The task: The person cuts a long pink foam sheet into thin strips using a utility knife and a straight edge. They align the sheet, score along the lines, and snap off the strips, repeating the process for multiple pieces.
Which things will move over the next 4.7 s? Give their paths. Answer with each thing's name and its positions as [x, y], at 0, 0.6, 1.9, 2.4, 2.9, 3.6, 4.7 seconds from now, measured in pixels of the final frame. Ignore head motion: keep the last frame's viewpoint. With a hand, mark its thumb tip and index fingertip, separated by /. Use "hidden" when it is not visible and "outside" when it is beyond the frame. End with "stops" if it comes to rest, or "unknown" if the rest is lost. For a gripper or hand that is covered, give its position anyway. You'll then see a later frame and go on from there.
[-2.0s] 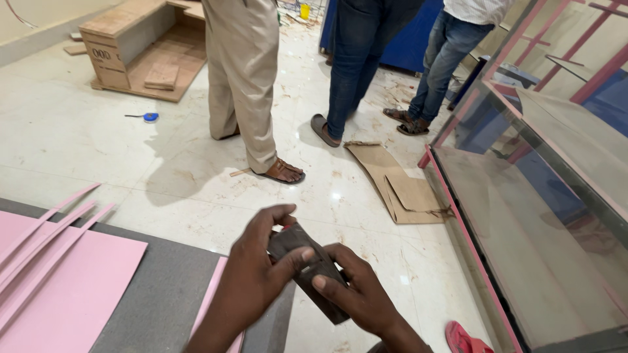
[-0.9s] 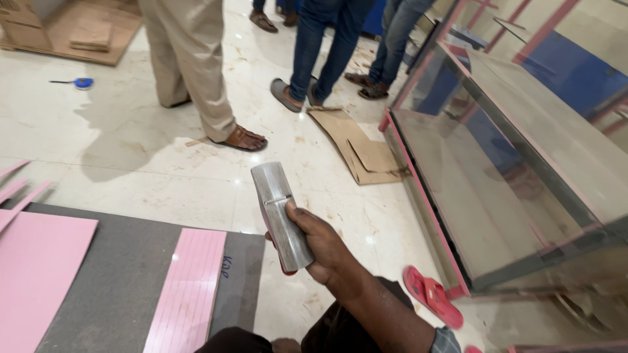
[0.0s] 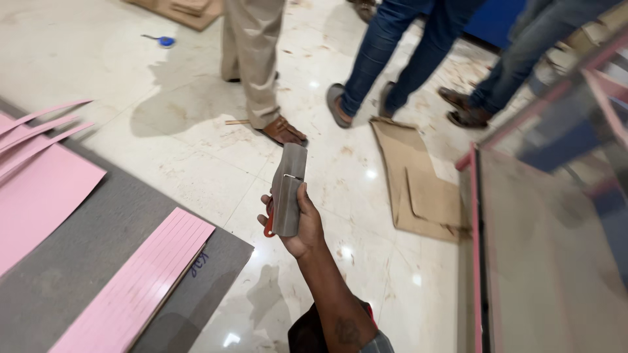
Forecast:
small metal hand plane with red knob: [287, 190] [294, 185] [287, 179] [291, 184] [296, 190] [325, 195] [320, 178]
left hand: [245, 208]/[233, 154] [293, 185]/[284, 159] [268, 165]/[278, 157] [275, 175]/[283, 158] [291, 163]/[293, 166] [308, 175]/[309, 188] [299, 161]/[329, 167]
right hand: [307, 184]/[279, 183] [309, 182]/[289, 181] [304, 165]/[281, 173] [310, 171]/[291, 180] [314, 176]/[294, 184] [343, 186]/[312, 194] [305, 202]/[331, 177]

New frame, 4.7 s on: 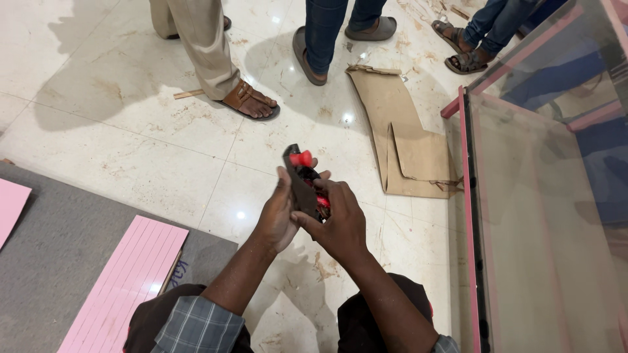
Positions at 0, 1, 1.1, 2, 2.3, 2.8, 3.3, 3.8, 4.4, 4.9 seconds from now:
small metal hand plane with red knob: [306, 183] [270, 188] [262, 184] [107, 187] [125, 155] [96, 150] [102, 248] [110, 247] [76, 221] [93, 236]
left hand: [277, 170]/[314, 164] [224, 167]/[284, 154] [216, 165]/[271, 151] [73, 211]/[58, 179] [101, 168]/[89, 148] [87, 165]/[75, 160] [108, 264]/[94, 272] [158, 249]/[110, 289] [151, 259]/[105, 281] [167, 245]/[109, 284]
right hand: [292, 217]/[319, 181] [259, 222]/[292, 178] [254, 216]/[286, 175] [118, 166]/[110, 169] [114, 146]/[113, 147] [89, 158]/[88, 152] [102, 256]/[97, 248] [126, 246]/[110, 240] [99, 208]/[78, 208] [108, 219]/[91, 228]

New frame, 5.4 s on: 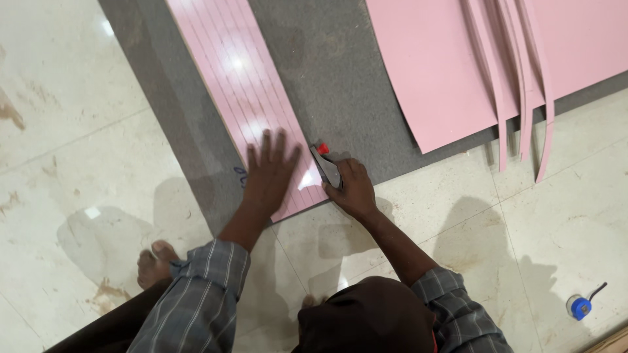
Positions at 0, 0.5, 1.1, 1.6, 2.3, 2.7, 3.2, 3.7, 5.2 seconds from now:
small metal hand plane with red knob: [328, 168] [325, 170] [327, 175] [332, 194] [336, 199] [331, 181] [334, 191] [340, 210] [328, 164]
left hand: [285, 183]/[297, 141] [309, 211]/[305, 158] [311, 197]/[291, 142] [310, 195]/[290, 140] [311, 196]/[289, 139] [309, 195]/[290, 139] [309, 196]/[290, 140] [310, 199]/[291, 141] [309, 198]/[283, 141]
right hand: [326, 184]/[334, 160] [322, 180]/[326, 154] [325, 163]/[324, 161] [332, 181]/[332, 179] [333, 185]/[332, 185] [328, 171]/[327, 170] [331, 177]/[331, 172] [333, 186]/[334, 189] [324, 154]/[325, 153]

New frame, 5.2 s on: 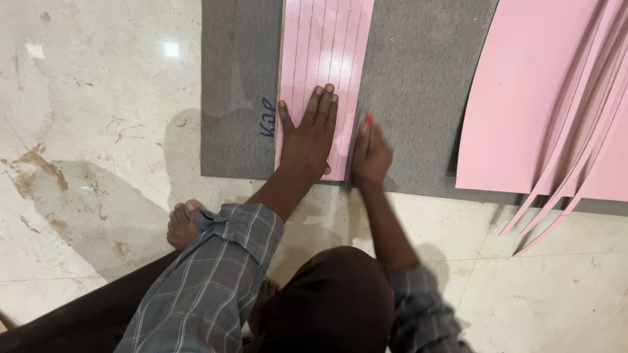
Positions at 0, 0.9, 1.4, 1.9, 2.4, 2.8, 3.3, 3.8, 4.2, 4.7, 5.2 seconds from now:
small metal hand plane with red knob: [360, 149] [351, 189] [349, 195] [380, 54] [361, 144] [375, 74] outside outside outside [367, 88] [370, 83]
left hand: [325, 173]/[334, 100] [327, 173]/[328, 92] [326, 171]/[328, 90] [327, 165]/[331, 93] [321, 141]/[335, 53] [318, 142]/[339, 49] [323, 139]/[343, 46] [331, 114]/[344, 41] outside outside outside
right hand: [364, 137]/[361, 136] [357, 164]/[359, 153] [356, 168]/[354, 163] [387, 27]/[381, 34] [366, 122]/[367, 113] [381, 56]/[377, 57] outside outside outside [371, 62]/[372, 71] [379, 61]/[376, 59]

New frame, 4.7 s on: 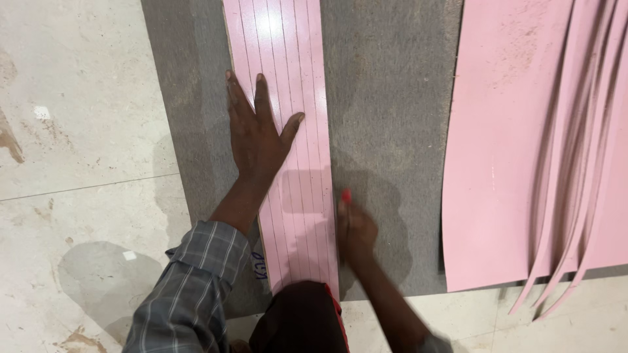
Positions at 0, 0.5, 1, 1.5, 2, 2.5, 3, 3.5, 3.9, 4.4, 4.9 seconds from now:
small metal hand plane with red knob: [341, 224] [344, 215] [335, 23] [341, 125] [345, 249] [338, 52] [346, 220] [343, 182] [341, 146] stops
left hand: [304, 118]/[258, 76] [298, 106]/[266, 68] [298, 107]/[275, 69] [295, 104]/[272, 65] [296, 103]/[270, 69] [295, 101]/[272, 67] [296, 103]/[275, 73] [298, 104]/[267, 68] [296, 102]/[237, 69] [298, 103]/[267, 64] [305, 117]/[286, 81]
right hand: [341, 202]/[345, 203] [347, 199]/[347, 186] [336, 2]/[337, 9] [337, 113]/[341, 105] [343, 211]/[343, 223] [339, 28]/[341, 43] [346, 198]/[347, 205] unknown

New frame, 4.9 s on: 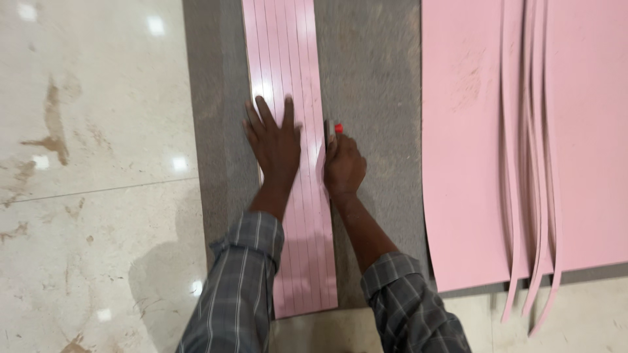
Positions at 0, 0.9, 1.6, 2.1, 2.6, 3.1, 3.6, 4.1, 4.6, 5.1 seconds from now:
small metal hand plane with red knob: [332, 155] [359, 180] stops
long narrow pink sheet with ruled lines: [291, 152] [282, 127] [285, 117] [287, 124] [290, 169] [290, 171] [289, 154] [290, 141] [289, 111] [292, 160]
left hand: [303, 131]/[289, 102] [298, 210]/[269, 190] [292, 214]/[281, 193] [295, 216]/[282, 193] [297, 230]/[284, 190] [293, 241]/[289, 195] [295, 239]/[290, 193] [294, 230]/[289, 189] [298, 227]/[289, 191] [291, 220]/[291, 185]
right hand: [332, 140]/[336, 142] [319, 232]/[333, 219] [325, 230]/[334, 232] [322, 229]/[333, 231] [324, 224]/[334, 222] [326, 226]/[333, 225] [325, 224]/[333, 224] [327, 222]/[333, 221] [326, 228]/[332, 225] [327, 220]/[333, 218]

